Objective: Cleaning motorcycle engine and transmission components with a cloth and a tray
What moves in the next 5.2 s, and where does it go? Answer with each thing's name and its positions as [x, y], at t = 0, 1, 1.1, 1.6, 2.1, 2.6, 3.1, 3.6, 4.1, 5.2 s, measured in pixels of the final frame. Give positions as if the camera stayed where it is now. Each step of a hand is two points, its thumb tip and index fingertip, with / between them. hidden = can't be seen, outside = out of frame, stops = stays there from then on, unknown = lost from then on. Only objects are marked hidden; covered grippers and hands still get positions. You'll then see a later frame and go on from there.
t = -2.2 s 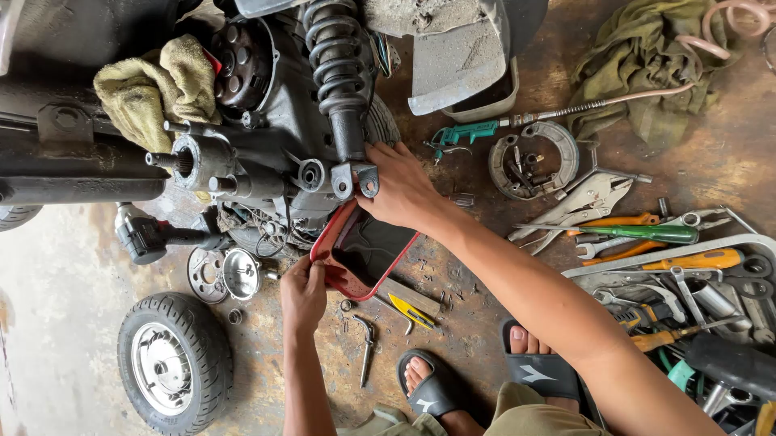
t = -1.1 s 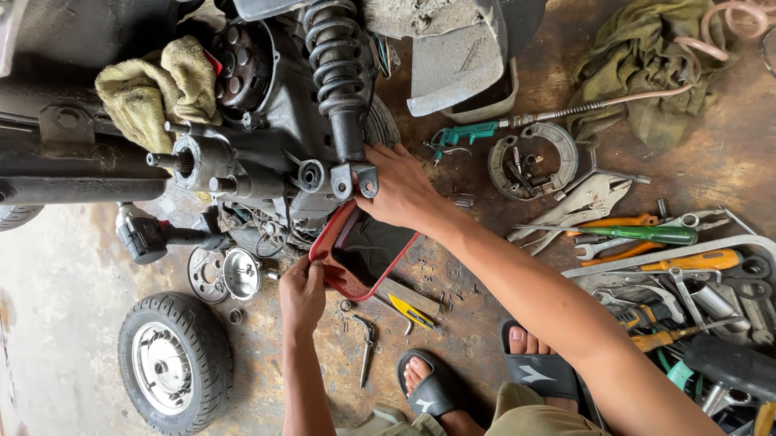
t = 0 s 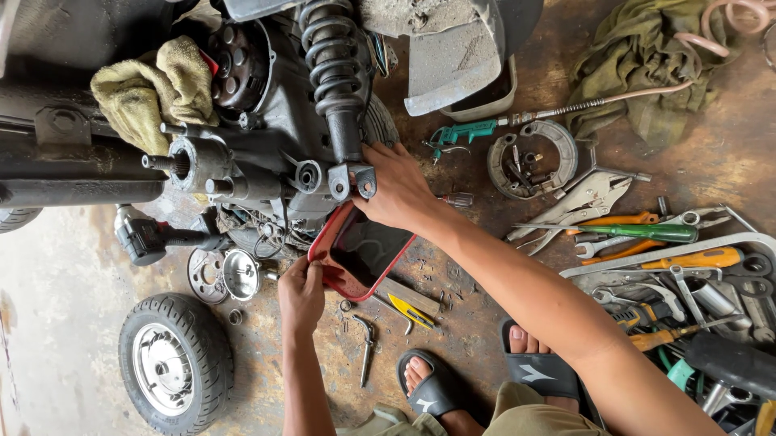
right hand: [350, 195]/[351, 156] [351, 196]/[353, 160] [355, 198]/[356, 171] [358, 192]/[359, 164] [400, 198]/[399, 183] [401, 201]/[402, 188] [400, 200]/[400, 187] [396, 200]/[396, 187] [396, 198]/[398, 184] [397, 194]/[397, 179]

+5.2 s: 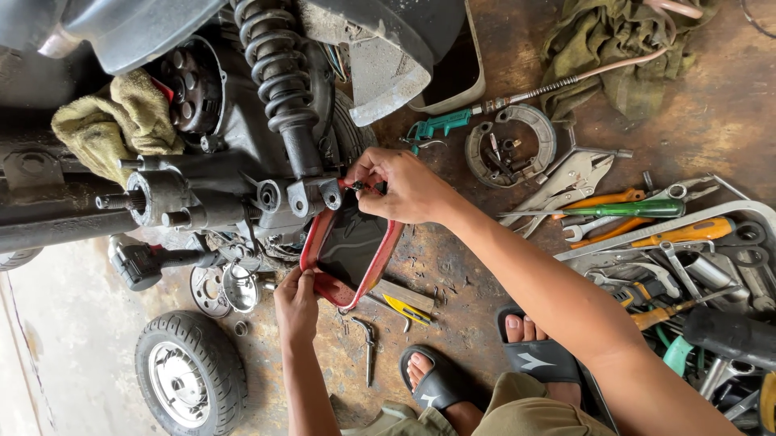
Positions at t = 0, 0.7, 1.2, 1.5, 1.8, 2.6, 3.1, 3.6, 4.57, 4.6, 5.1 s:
small metal drain bolt: [358, 185] [356, 186] [360, 186] [363, 187] [375, 189] [368, 188] [358, 193] [357, 195] [405, 172] [406, 173] [426, 161]
right hand: [364, 201]/[362, 186] [361, 200]/[356, 184] [365, 199]/[361, 185] [367, 200]/[365, 188] [378, 203]/[374, 190] [374, 200]/[366, 186] [364, 207]/[359, 192] [363, 210]/[359, 194] [405, 189]/[412, 169] [407, 189]/[413, 169] [425, 178]/[435, 160]

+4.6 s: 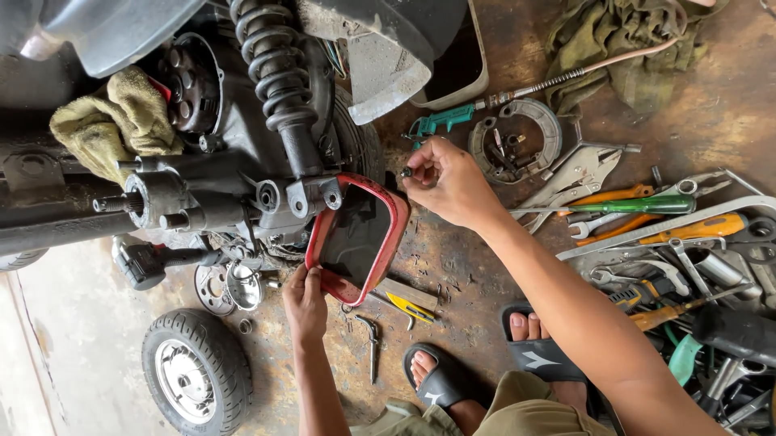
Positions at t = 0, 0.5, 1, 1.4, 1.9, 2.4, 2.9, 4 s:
red rectangular plastic tray: [358, 239] [354, 239] [353, 233] [361, 228] [365, 226] [366, 224] [369, 224] [376, 229]
small metal drain bolt: [406, 172] [427, 160] [387, 185] [344, 205] hidden hidden hidden hidden
left hand: [313, 268]/[324, 259] [310, 269]/[321, 261] [320, 257]/[331, 252] [326, 252]/[340, 246] [322, 254]/[334, 246] [323, 255]/[331, 244] [328, 257]/[337, 247] [341, 268]/[354, 262]
right hand: [407, 188]/[413, 168] [425, 176]/[436, 158] [389, 192]/[393, 182] [348, 215]/[349, 202] [337, 194]/[336, 189] [340, 185]/[341, 188] [339, 188]/[338, 191] [342, 188]/[344, 189]

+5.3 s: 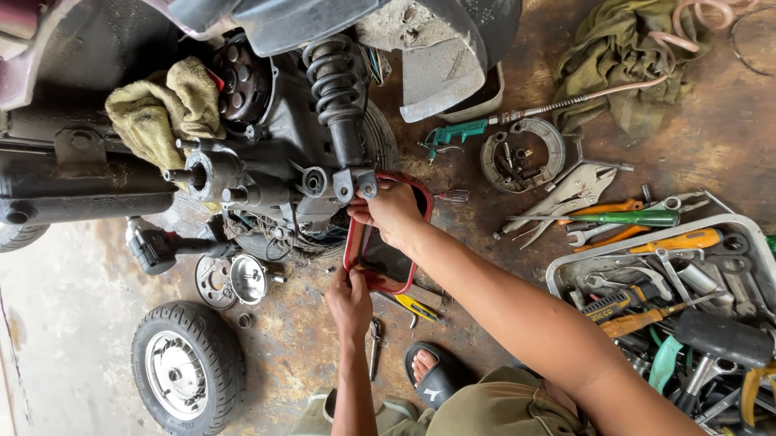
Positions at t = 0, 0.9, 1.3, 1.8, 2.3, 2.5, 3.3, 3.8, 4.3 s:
red rectangular plastic tray: [388, 233] [412, 238] [412, 239] [416, 242] [420, 241] [419, 243] [443, 272] [438, 268] [434, 266]
left hand: [352, 268]/[362, 261] [374, 272]/[383, 265] [372, 273]/[383, 267] [377, 274]/[386, 270] [380, 273]/[387, 265] [375, 274]/[384, 266] [394, 292]/[397, 285] [391, 289]/[394, 280] [386, 288]/[387, 274]
right hand: [358, 187]/[358, 191] [355, 182]/[356, 186] [356, 182]/[354, 190] [356, 183]/[353, 196] [354, 184]/[351, 199] [355, 183]/[352, 197] [341, 181]/[346, 190] [339, 178]/[341, 194] [432, 144]/[419, 148]

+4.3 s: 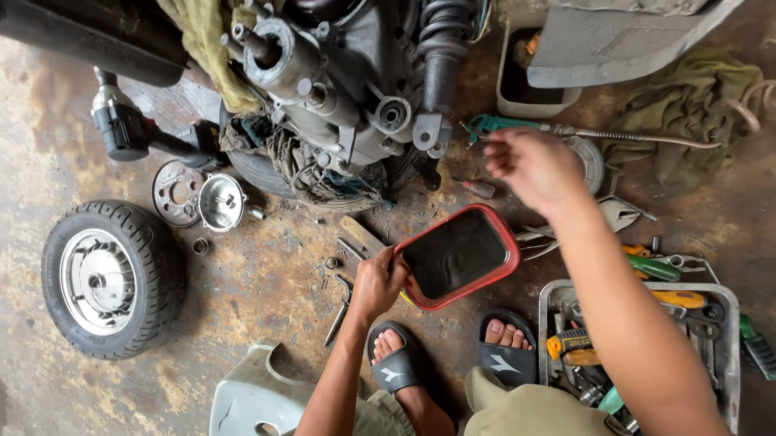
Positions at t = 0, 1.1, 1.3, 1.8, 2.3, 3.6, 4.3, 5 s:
red rectangular plastic tray: [456, 257] [441, 254] [440, 254] [441, 252] [446, 248] [454, 216] [448, 208] [432, 190]
left hand: [401, 263]/[402, 250] [393, 261]/[396, 251] [393, 259]/[396, 250] [390, 259]/[394, 249] [390, 256]/[394, 247] [400, 232]/[408, 233] [388, 225]/[395, 225] [374, 210]/[385, 210]
right hand: [508, 133]/[494, 133] [420, 145]/[407, 154] [417, 147]/[407, 157] [412, 146]/[404, 159] [438, 128]/[430, 150] [495, 185]/[494, 171] [495, 178]/[487, 162] [474, 154]/[464, 140]

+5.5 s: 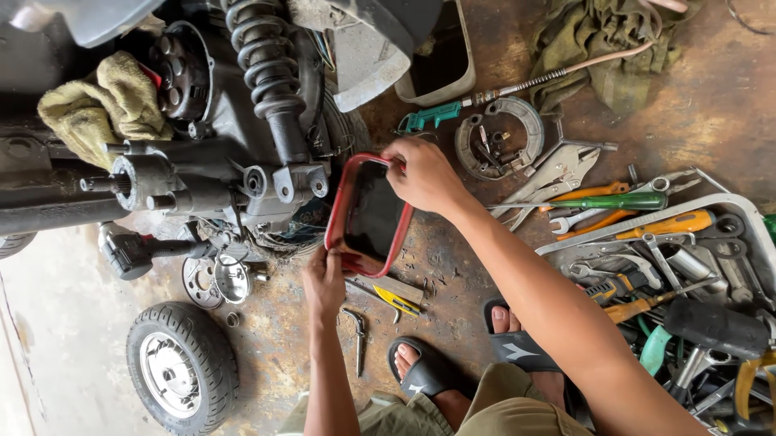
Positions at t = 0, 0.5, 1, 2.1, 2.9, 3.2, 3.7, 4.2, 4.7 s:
red rectangular plastic tray: [370, 216] [409, 238] [428, 244] [424, 252] stops
left hand: [330, 249]/[343, 245] [364, 262]/[369, 256] [398, 279]/[396, 267] [360, 261]/[366, 257] [310, 251]/[317, 241] [308, 251]/[315, 241] [307, 252]/[313, 245] [302, 252]/[303, 249] [307, 228]/[268, 239]
right hand: [393, 169]/[384, 161] [443, 202]/[437, 186] [453, 203]/[443, 189] [365, 185]/[359, 185] [325, 185]/[324, 193] [321, 185]/[322, 194] [324, 184]/[324, 194] stops

